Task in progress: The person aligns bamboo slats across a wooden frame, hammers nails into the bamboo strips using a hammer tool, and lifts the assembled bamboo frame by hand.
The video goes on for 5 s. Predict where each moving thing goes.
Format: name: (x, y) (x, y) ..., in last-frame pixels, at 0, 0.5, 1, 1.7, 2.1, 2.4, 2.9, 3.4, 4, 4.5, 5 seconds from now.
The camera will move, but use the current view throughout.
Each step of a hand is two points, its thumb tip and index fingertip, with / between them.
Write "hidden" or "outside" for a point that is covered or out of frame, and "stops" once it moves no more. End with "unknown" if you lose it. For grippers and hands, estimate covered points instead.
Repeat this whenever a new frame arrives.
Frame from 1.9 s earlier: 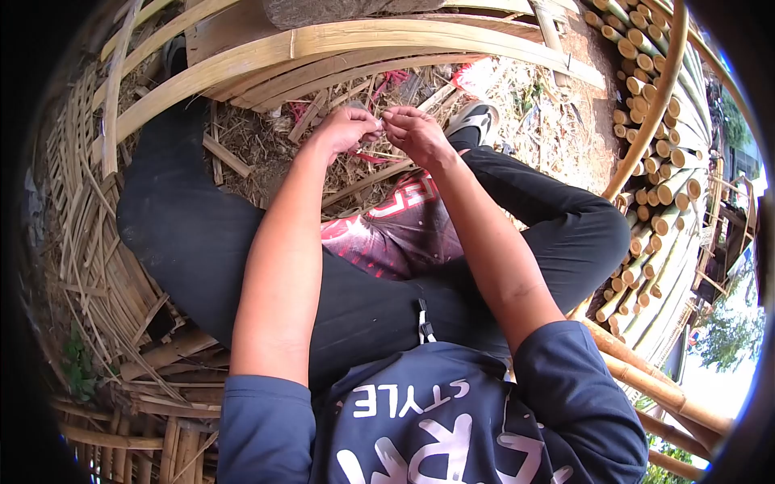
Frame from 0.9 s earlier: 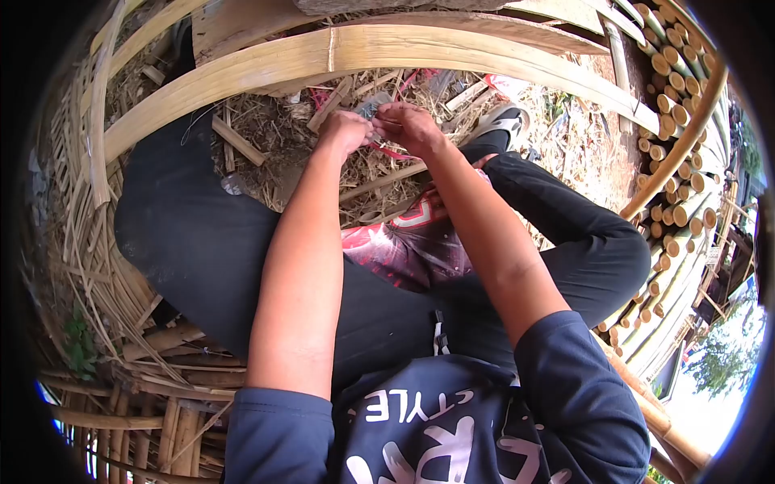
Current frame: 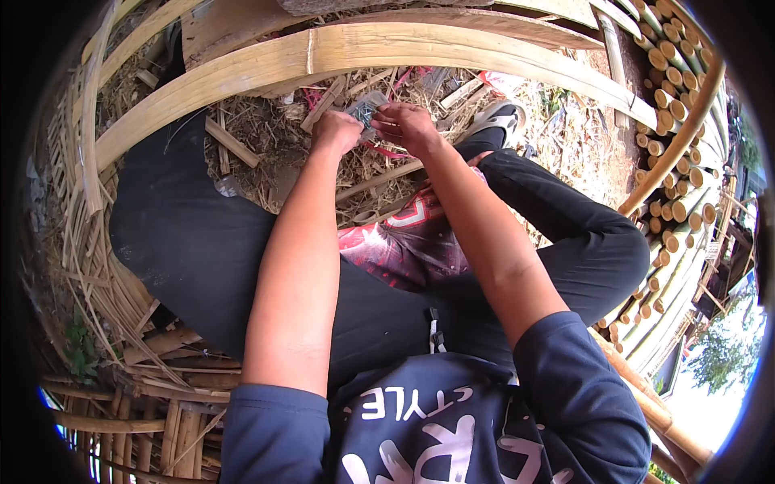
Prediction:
left hand: (360, 127)/(357, 129) (356, 125)/(355, 126) (373, 123)/(368, 125) (367, 109)/(365, 109) (322, 123)/(298, 117) (310, 112)/(312, 111) (324, 146)/(306, 131) (327, 154)/(310, 140) (353, 127)/(339, 111) (362, 126)/(345, 112) (361, 125)/(343, 115)
right hand: (386, 109)/(381, 109) (386, 108)/(377, 107) (385, 104)/(377, 108) (383, 102)/(374, 104) (445, 75)/(443, 75) (454, 70)/(458, 73) (455, 82)/(459, 76) (457, 77)/(455, 76) (455, 83)/(458, 79) (388, 120)/(388, 120) (372, 105)/(374, 94)

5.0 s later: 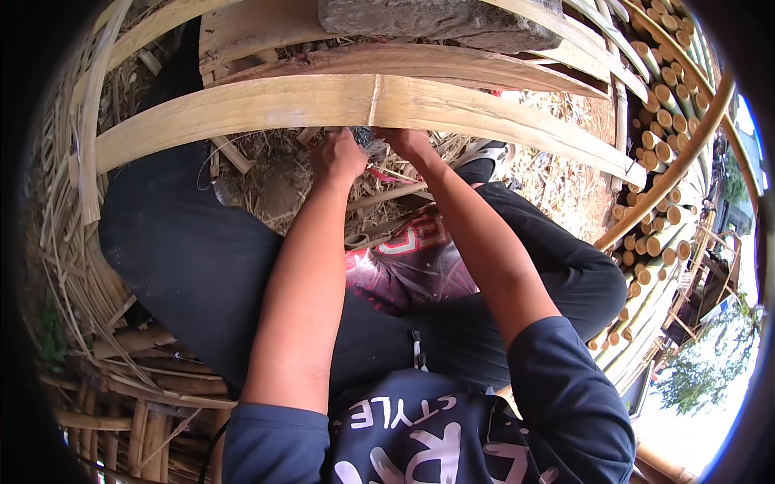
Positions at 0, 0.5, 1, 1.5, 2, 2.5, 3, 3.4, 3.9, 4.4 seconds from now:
right hand: (373, 126)/(376, 116) (435, 116)/(439, 99) (456, 118)/(461, 111) (429, 96)/(431, 96) (427, 102)/(425, 97) (454, 104)/(458, 95) (449, 130)/(444, 116) (431, 134)/(433, 119) (517, 118)/(500, 105) (442, 105)/(447, 98)

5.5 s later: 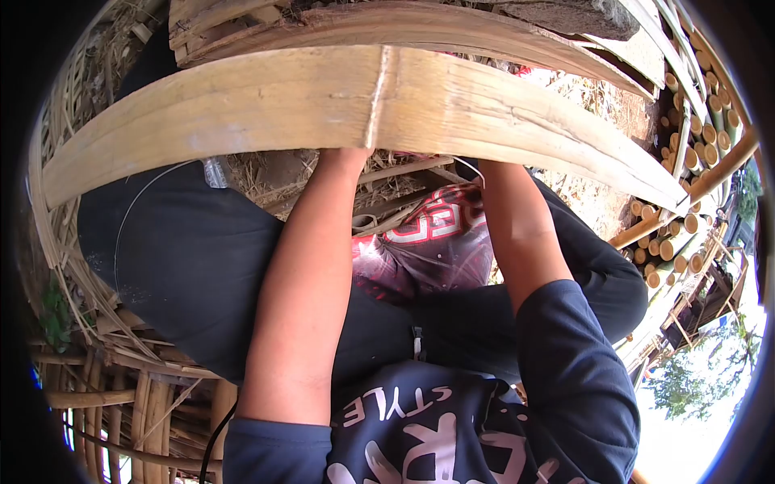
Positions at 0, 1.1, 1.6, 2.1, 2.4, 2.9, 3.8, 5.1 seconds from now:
left hand: (377, 103)/(364, 80) (365, 125)/(356, 118) (363, 124)/(355, 110) (374, 103)/(359, 83) (371, 103)/(355, 81) (353, 114)/(353, 89) (377, 106)/(361, 80) (336, 90)/(347, 81)
right hand: (459, 77)/(467, 64) (419, 112)/(417, 110) (448, 68)/(450, 63) (440, 67)/(431, 61) (433, 66)/(429, 59) (428, 98)/(422, 78) (444, 82)/(442, 82) (464, 88)/(464, 84)

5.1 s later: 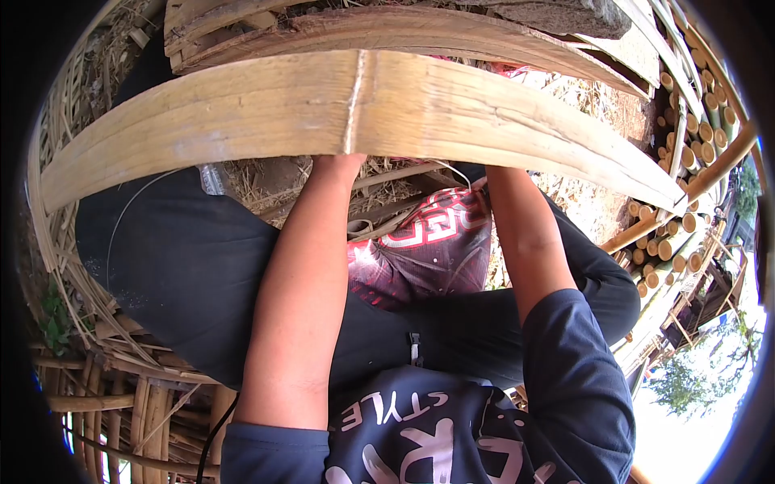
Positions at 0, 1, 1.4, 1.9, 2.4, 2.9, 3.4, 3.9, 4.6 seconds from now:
right hand: (459, 92)/(459, 88) (432, 98)/(435, 77) (440, 77)/(445, 76) (461, 85)/(462, 79) (452, 102)/(449, 91) (455, 108)/(456, 99) (453, 96)/(454, 90) (449, 94)/(444, 96) (455, 99)/(459, 90)

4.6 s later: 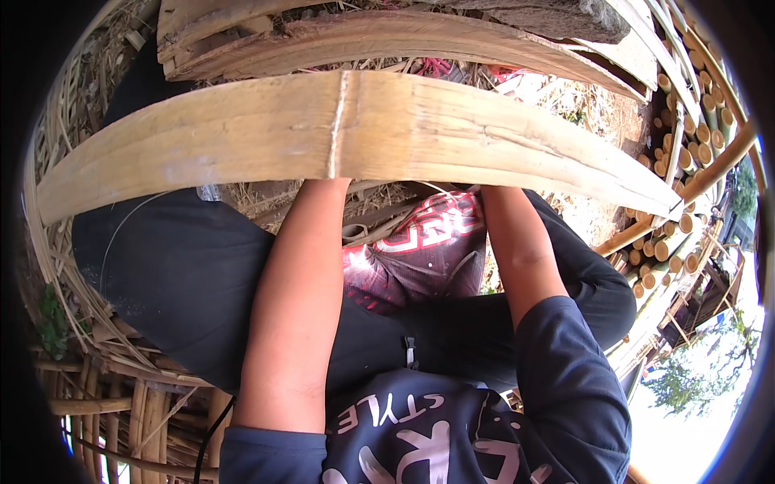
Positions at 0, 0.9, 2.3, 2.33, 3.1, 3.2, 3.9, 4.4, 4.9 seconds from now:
right hand: (451, 102)/(454, 93) (445, 101)/(442, 95) (477, 114)/(485, 108) (479, 115)/(486, 110) (465, 131)/(466, 129) (451, 131)/(451, 129) (415, 126)/(416, 123) (375, 134)/(382, 123) (379, 172)/(388, 166)

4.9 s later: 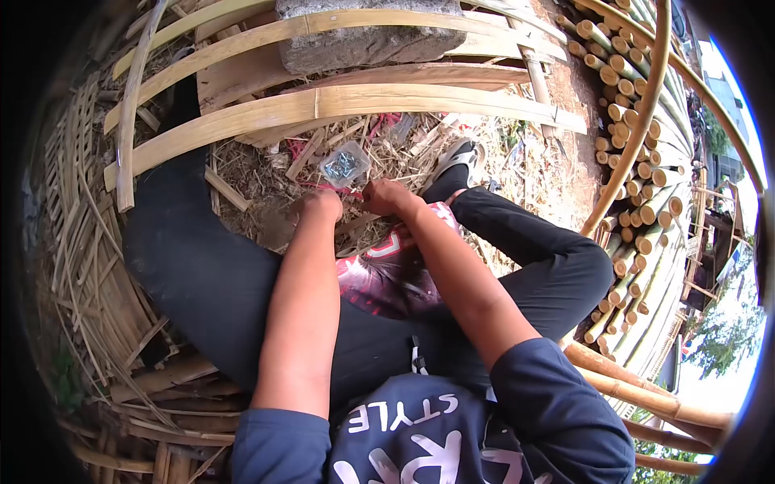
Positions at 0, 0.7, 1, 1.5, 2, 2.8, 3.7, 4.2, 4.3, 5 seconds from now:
clear plastic tub of nails: (344, 165) (344, 165) (344, 165) (341, 160) (364, 184) (372, 194) (396, 183) (522, 236) (576, 220) (545, 47)
left hand: (324, 215)/(321, 211) (317, 171)/(312, 165) (319, 164)/(314, 154) (315, 157)/(313, 152) (328, 187)/(335, 177) (325, 197)/(334, 179) (388, 165)/(384, 161) (376, 216)/(355, 189) (369, 221)/(351, 204) (450, 327)/(443, 251)
right hand: (361, 207)/(368, 202) (359, 199)/(363, 193) (369, 199)/(370, 191) (421, 226)/(418, 209) (404, 189)/(408, 173) (430, 146)/(407, 155) (410, 145)/(403, 160) (561, 195)/(543, 200) (624, 179)/(595, 182) (571, 54)/(561, 55)

